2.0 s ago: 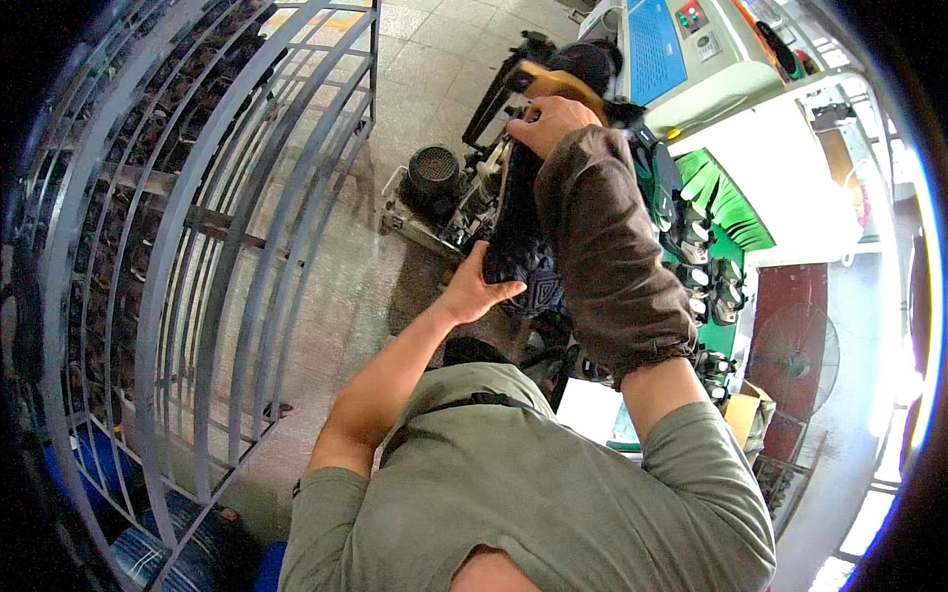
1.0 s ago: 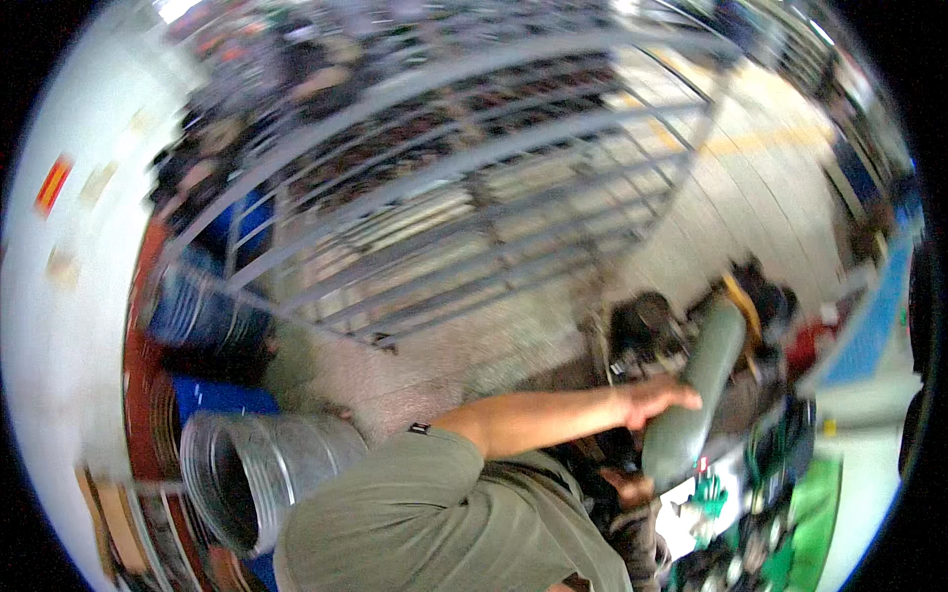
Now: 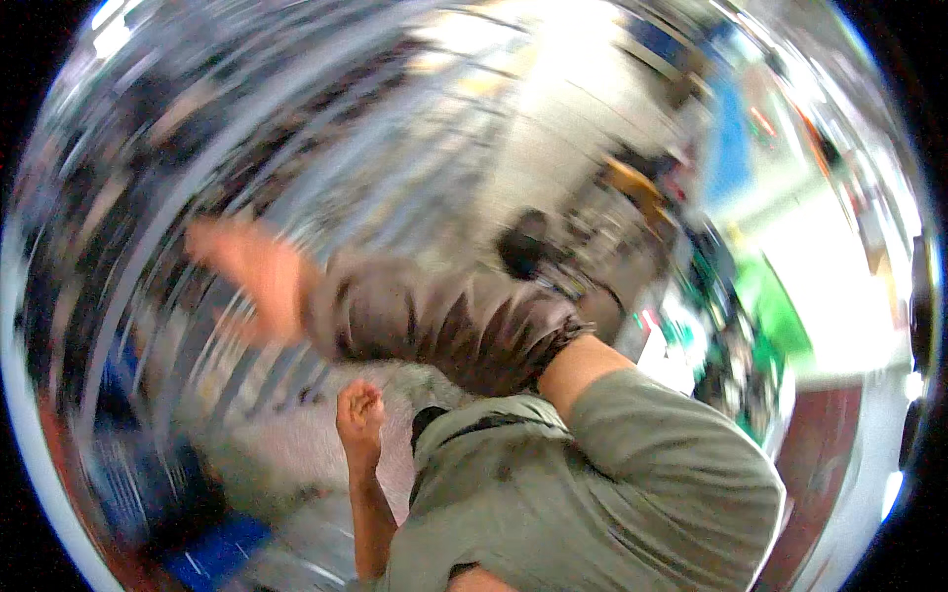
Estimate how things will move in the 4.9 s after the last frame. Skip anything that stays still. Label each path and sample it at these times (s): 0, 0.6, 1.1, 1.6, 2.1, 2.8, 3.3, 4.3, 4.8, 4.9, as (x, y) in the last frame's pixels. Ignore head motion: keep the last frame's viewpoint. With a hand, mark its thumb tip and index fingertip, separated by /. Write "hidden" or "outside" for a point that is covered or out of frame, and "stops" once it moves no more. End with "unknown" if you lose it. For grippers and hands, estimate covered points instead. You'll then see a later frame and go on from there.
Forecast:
tan and black sneaker with green last inside: hidden (718, 503) (708, 510) (648, 495) (606, 472) (606, 472) (606, 472) hidden hidden hidden
tan and black sneaker: hidden (726, 477) (726, 477) (726, 477) (726, 477) (722, 491) (700, 413) (597, 247) (598, 234) (591, 237)
green shoe last: hidden (735, 477) (735, 477) (735, 477) (735, 477) (726, 499) (727, 444) hidden hidden hidden
left hand: (376, 402)/(363, 384) (527, 359)/(535, 342) (535, 366)/(537, 352) (587, 350)/(597, 342) (532, 369)/(542, 358) (440, 399)/(429, 392) (654, 347)/(690, 328) (572, 310)/(552, 278) (584, 272)/(569, 266) (579, 270)/(574, 260)
right hand: (225, 320)/(198, 245) (693, 509)/(694, 531) (700, 512)/(699, 522) (643, 513)/(641, 517) (647, 498)/(643, 509) (721, 495)/(715, 506) (712, 464)/(708, 449) (631, 195)/(639, 194) (611, 163)/(613, 166) (607, 164)/(610, 168)

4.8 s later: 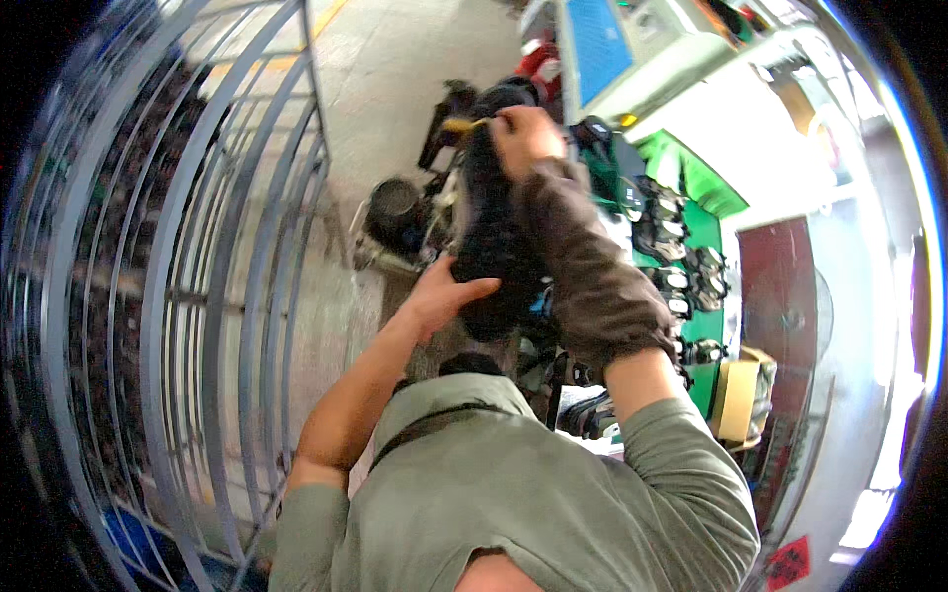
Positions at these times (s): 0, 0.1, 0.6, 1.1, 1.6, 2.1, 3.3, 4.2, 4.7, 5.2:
tan and black sneaker: (498, 222) (491, 229) (484, 251) (485, 278) (494, 336) (527, 322) hidden hidden hidden hidden
green shoe last: hidden hidden hidden hidden (507, 231) (522, 216) (261, 575) hidden hidden hidden
tan and black sneaker: (702, 351) (702, 351) (702, 351) (702, 351) (702, 351) hidden hidden (703, 363) (713, 366) (599, 336)
green shoe last: hidden hidden hidden hidden hidden hidden hidden (706, 367) (713, 391) (640, 323)
left hand: (493, 283)/(473, 265) (485, 284)/(477, 259) (458, 299)/(452, 270) (458, 323)/(447, 282) (419, 339)/(428, 312) (531, 211)/(535, 214) (292, 576)/(288, 568) (422, 346)/(413, 327) (484, 337)/(477, 305) (544, 299)/(574, 285)
right hand: (493, 119)/(497, 119) (489, 121)/(494, 122) (450, 181)/(465, 137) (455, 221)/(470, 162) (529, 342)/(530, 284) (542, 331)/(539, 295) (399, 261)/(375, 239) (696, 361)/(697, 383) (703, 394)/(701, 390) (629, 348)/(610, 323)

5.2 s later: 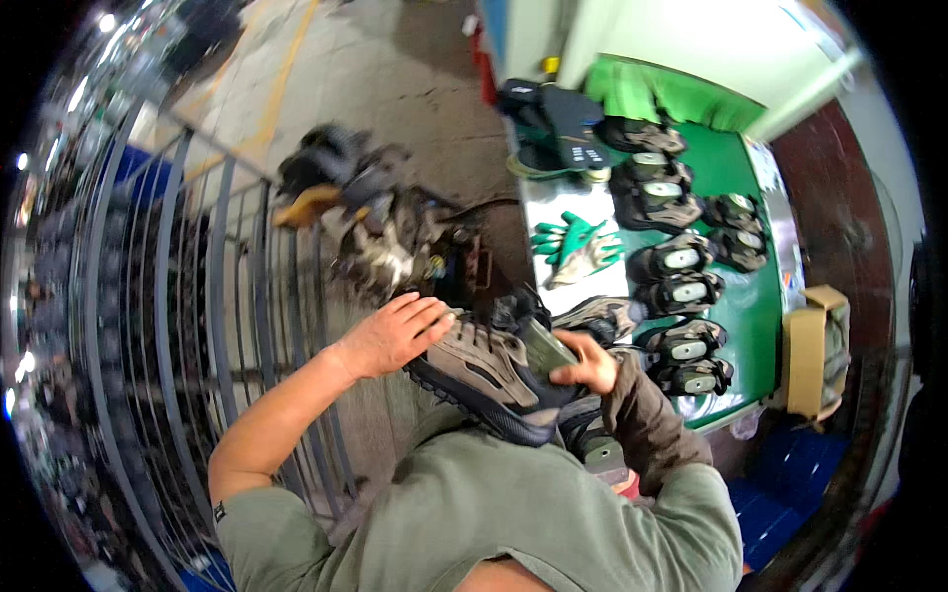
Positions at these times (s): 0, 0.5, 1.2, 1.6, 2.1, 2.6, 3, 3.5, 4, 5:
tan and black sneaker: (486, 377) (346, 321) (316, 315) (304, 335) (293, 356) (377, 397) (447, 376) (305, 332) (75, 444) hidden
green shoe last: (545, 349) hidden hidden hidden hidden (347, 290) (365, 286) (237, 432) outside hidden
tan and black sneaker: (690, 377) hidden hidden hidden hidden hidden hidden hidden hidden (705, 397)
left hand: (424, 344)/(453, 320) (388, 382)/(358, 340) (338, 348)/(346, 317) (333, 356)/(340, 321) (348, 376)/(341, 327) (376, 405)/(361, 373) (374, 304)/(390, 283) (280, 479)/(261, 407) outside (385, 404)/(387, 382)
right hand: (552, 376)/(539, 342) (364, 242)/(364, 234) (300, 212)/(310, 194) (290, 259)/(288, 214) (265, 308)/(256, 260) (401, 400)/(410, 332) (476, 371)/(484, 333) (344, 332)/(327, 291) (79, 429)/(60, 393) (685, 376)/(707, 391)

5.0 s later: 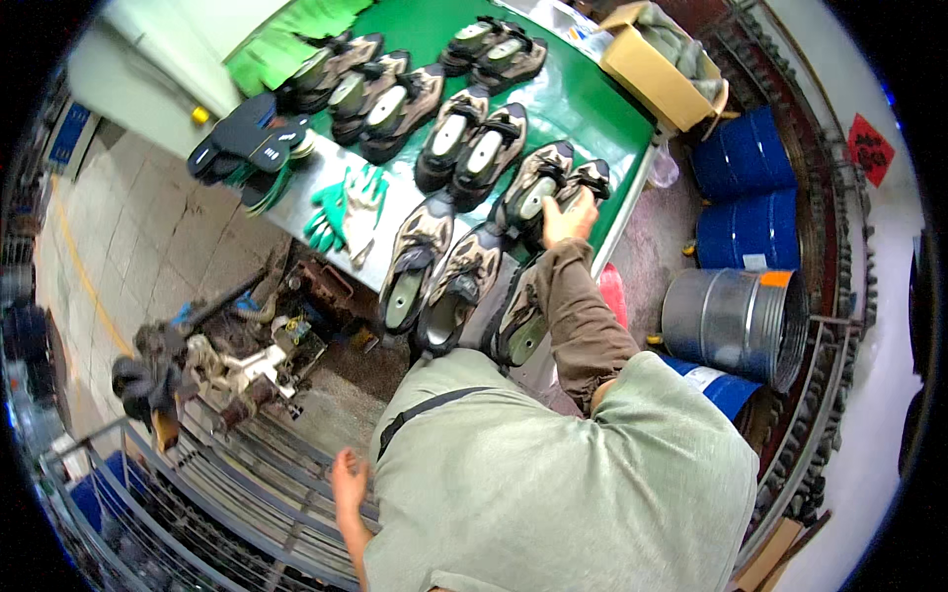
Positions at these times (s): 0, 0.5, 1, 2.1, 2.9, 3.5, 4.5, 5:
tan and black sneaker: (579, 197) (591, 202) (391, 319) (238, 449) (237, 452) (252, 481) (337, 370) (153, 535)
green shoe last: hidden (610, 229) (475, 295) hidden hidden hidden (222, 401) outside
left hand: (362, 464)/(346, 449) (353, 421)/(335, 397) (303, 348)/(313, 298) (295, 474)/(280, 457) (286, 476)/(275, 447) (314, 480)/(282, 452) (218, 402)/(226, 379) outside/(300, 589)
right hand: (537, 203)/(574, 192) (598, 226)/(599, 218) (495, 310)/(452, 281) (157, 435)/(153, 412) (186, 460)/(160, 439) (213, 510)/(177, 498) (349, 365)/(329, 339) (149, 499)/(126, 488)

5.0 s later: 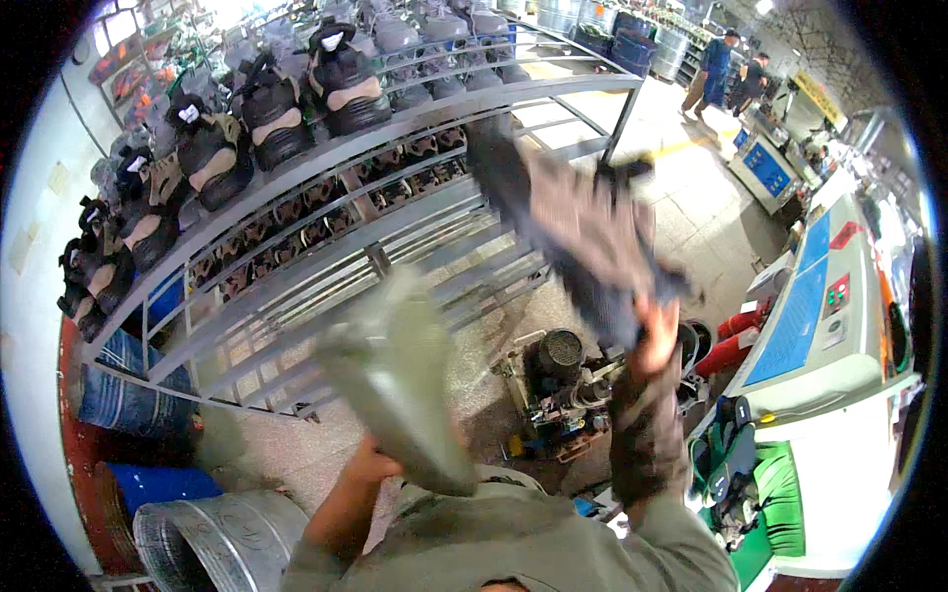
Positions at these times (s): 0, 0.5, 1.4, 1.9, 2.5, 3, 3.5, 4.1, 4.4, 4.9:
green shoe last: (397, 382) (251, 478) hidden hidden hidden hidden hidden hidden hidden hidden
tan and black sneaker: outside outside outside outside outside (625, 473) (594, 417) (567, 401) (563, 399) (547, 405)
left hand: (405, 466)/(435, 397) (242, 494)/(254, 476) (422, 432)/(429, 421) (519, 458)/(532, 442) (640, 524)/(669, 536) (500, 475)/(522, 438) (526, 476)/(538, 438) (533, 454)/(556, 429) (524, 446)/(547, 420) (511, 462)/(539, 431)
right hand: (632, 301)/(646, 266) (518, 80)/(541, 53) (636, 569)/(645, 570) outside outside (665, 447)/(641, 432) (650, 370)/(653, 371) (619, 351)/(636, 338) (611, 357)/(636, 343) (591, 373)/(620, 358)

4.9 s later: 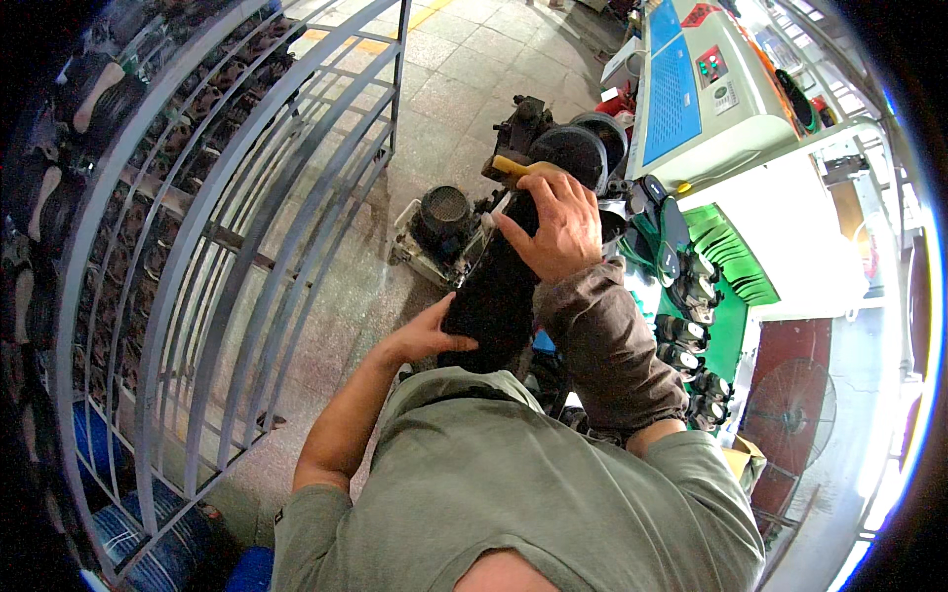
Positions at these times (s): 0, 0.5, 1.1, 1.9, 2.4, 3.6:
tan and black sneaker: (499, 289) (510, 365) (575, 359) hidden outside hidden
green shoe last: hidden (544, 265) (558, 267) (247, 519) outside hidden
left hand: (475, 349)/(479, 301) (445, 359)/(463, 325) (556, 277)/(559, 269) (293, 550)/(246, 488) outside (497, 360)/(504, 337)
right hand: (505, 219)/(529, 189) (543, 376)/(566, 330) (565, 375)/(581, 353) unknown

